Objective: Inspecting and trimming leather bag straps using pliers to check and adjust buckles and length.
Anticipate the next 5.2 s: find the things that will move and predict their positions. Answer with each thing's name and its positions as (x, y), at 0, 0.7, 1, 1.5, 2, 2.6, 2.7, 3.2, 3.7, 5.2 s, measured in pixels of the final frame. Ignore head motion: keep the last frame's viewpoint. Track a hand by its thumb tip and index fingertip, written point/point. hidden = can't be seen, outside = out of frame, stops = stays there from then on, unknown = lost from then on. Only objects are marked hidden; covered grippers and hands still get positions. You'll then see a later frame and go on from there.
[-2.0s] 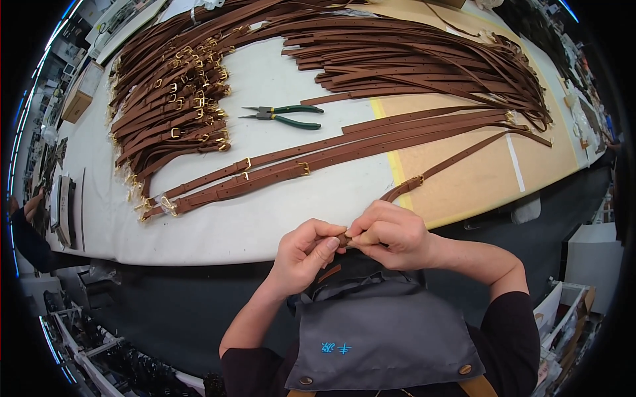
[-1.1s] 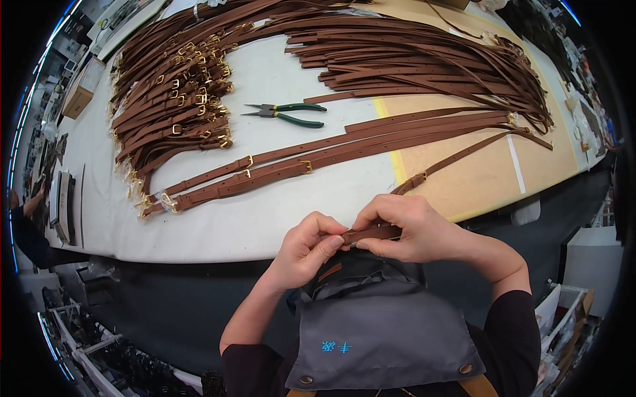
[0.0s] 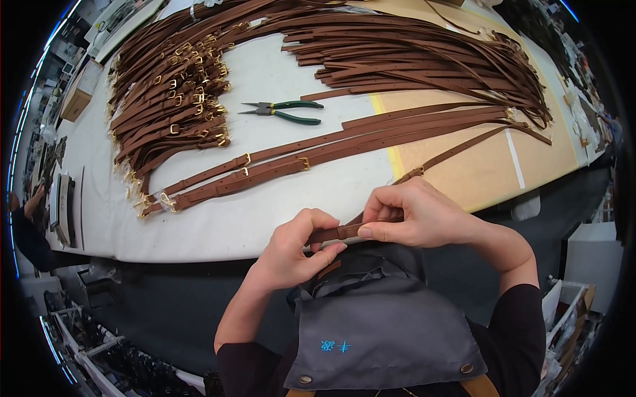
brown leather strap with gold buckle: (414, 175) (415, 179) (415, 184) (409, 175) (410, 176) (409, 173) (405, 172) (372, 201) (402, 195) (350, 174)
left hand: (339, 244)/(334, 228) (343, 248)/(338, 235) (344, 251)/(336, 237) (335, 241)/(327, 226) (332, 241)/(321, 228) (325, 238)/(316, 239) (311, 239)/(303, 240) (280, 230)/(273, 231) (279, 230)/(272, 224) (251, 209)/(245, 199)
right hand: (368, 231)/(373, 223) (357, 237)/(364, 234) (352, 243)/(358, 241) (360, 233)/(365, 223) (350, 233)/(353, 225) (328, 245)/(333, 231) (327, 243)/(333, 230) (361, 214)/(360, 194) (419, 196)/(423, 189) (465, 130)/(472, 139)

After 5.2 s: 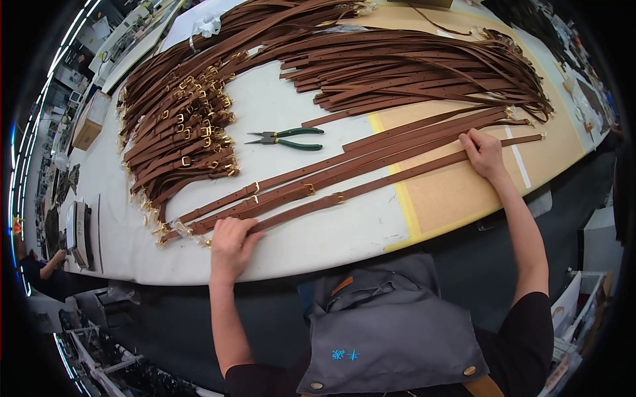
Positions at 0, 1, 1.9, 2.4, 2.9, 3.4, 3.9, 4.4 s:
brown leather strap with gold buckle: (356, 192) (334, 183) stops
long brown leather strap with holes: (420, 122) (461, 128) (402, 159) (397, 191) (383, 208) (436, 199) (427, 195) (425, 197)
short brown buckle strap with clasp: hidden hidden hidden hidden hidden hidden (174, 188) (143, 217)
left hand: (261, 234)/(255, 225) (337, 197)/(327, 178) (150, 265)/(156, 269) (162, 257)/(164, 257) (191, 249)/(190, 245) (277, 237)/(275, 228) (228, 179)/(228, 170) (181, 208)/(167, 200)
right hand: (462, 137)/(470, 144) (374, 197)/(382, 184) (514, 134)/(518, 133) (517, 162)/(513, 157) (536, 143)/(540, 143) (299, 240)/(300, 231) (292, 247)/(297, 242) (295, 236)/(300, 237)

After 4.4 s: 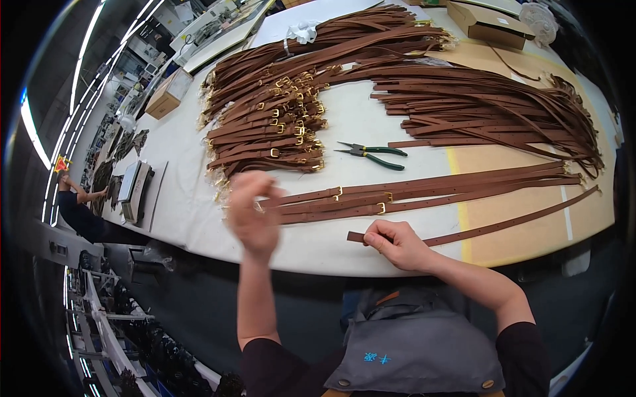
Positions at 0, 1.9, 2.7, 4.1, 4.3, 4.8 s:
long brown leather strap with holes: (482, 230) (495, 215) (504, 218) (511, 225) (501, 220) (496, 221)
short brown buckle strap with clasp: (238, 189) (368, 230) (385, 248) (382, 249) stops
left hand: (276, 191)/(268, 180) (438, 247)/(439, 225) (458, 252)/(465, 227) (454, 246)/(456, 240) (453, 243)/(455, 238) (442, 240)/(441, 238)
right hand: (365, 242)/(367, 244) (557, 192)/(540, 180) (485, 245)/(482, 233) (480, 237)/(472, 229) (479, 236)/(471, 228) (472, 236)/(461, 230)

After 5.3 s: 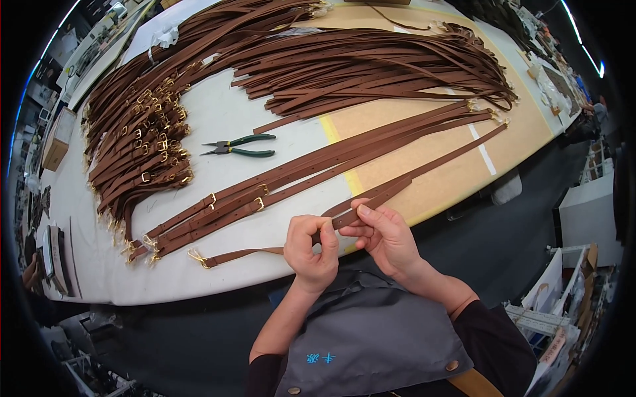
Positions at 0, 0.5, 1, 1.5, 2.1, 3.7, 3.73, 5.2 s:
long brown leather strap with holes: (396, 184) (391, 184) (394, 180) (398, 179) (397, 177) (419, 164) (420, 162) (417, 155)
short brown buckle strap with clasp: (264, 250) (258, 253) (259, 243) (258, 242) (260, 242) (271, 234) (271, 235) (267, 240)
left hand: (330, 222)/(327, 221) (332, 231)/(322, 219) (325, 222)/(324, 221) (331, 222)/(330, 215) (321, 217)/(320, 218) (330, 187)/(332, 188) (331, 186)/(333, 188) (325, 182)/(320, 185)
right hand: (366, 207)/(352, 206) (361, 208)/(346, 206) (356, 209)/(344, 206) (357, 207)/(344, 207) (356, 204)/(344, 206) (415, 234)/(413, 226) (426, 224)/(425, 216) (448, 184)/(448, 179)

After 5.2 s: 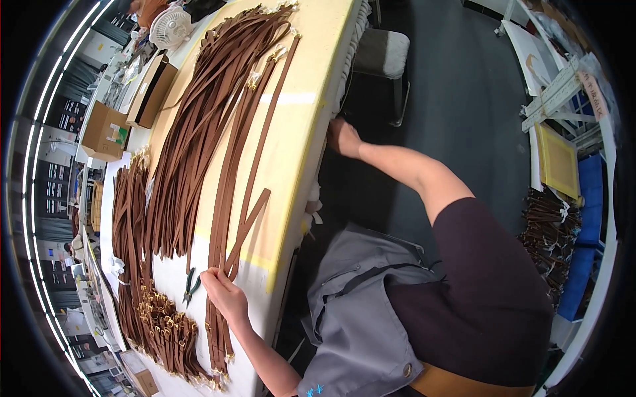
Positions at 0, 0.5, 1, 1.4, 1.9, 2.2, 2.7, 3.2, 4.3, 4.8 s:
long brown leather strap with holes: (251, 179) (249, 184) (247, 188) (250, 186) (250, 179) (249, 173) (249, 171) (253, 169) (259, 168) (257, 175)
short brown buckle strap with clasp: (224, 328) (224, 326) (224, 329) (225, 328) hidden hidden hidden hidden (235, 270) (232, 274)
left hand: (218, 271)/(220, 275) (218, 272)/(219, 276) (219, 274)/(220, 276) (220, 271)/(220, 275) (217, 270)/(219, 275) (216, 271)/(218, 276) (217, 272)/(218, 277) (219, 273)/(220, 278) (259, 202)/(256, 204) (259, 203)/(258, 206)

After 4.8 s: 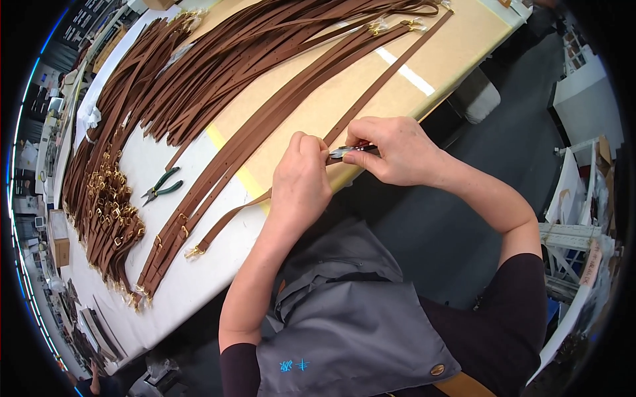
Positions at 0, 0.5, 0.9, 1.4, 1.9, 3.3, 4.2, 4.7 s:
long brown leather strap with holes: (344, 121) (343, 123) (337, 117) (331, 120) (323, 126) (242, 209) (239, 216) (243, 214)
short brown buckle strap with clasp: (237, 211) (236, 209) (222, 210) (211, 220) (210, 220) (186, 272) stops
small metal thread snips: (352, 151) (351, 153) (417, 144) hidden hidden hidden hidden hidden
left hand: (322, 152)/(319, 153) (328, 155)/(325, 154) (284, 147)/(282, 151) (286, 169)/(279, 156) (294, 175)/(285, 162) (241, 247)/(226, 237) (237, 249)/(220, 240) (240, 248)/(226, 238)
right hand: (351, 157)/(360, 146) (353, 158)/(361, 148) (420, 151)/(413, 142) (387, 119)/(386, 103) (402, 145)/(398, 128) (243, 122)/(261, 157) (265, 129)/(282, 179) (265, 134)/(284, 179)

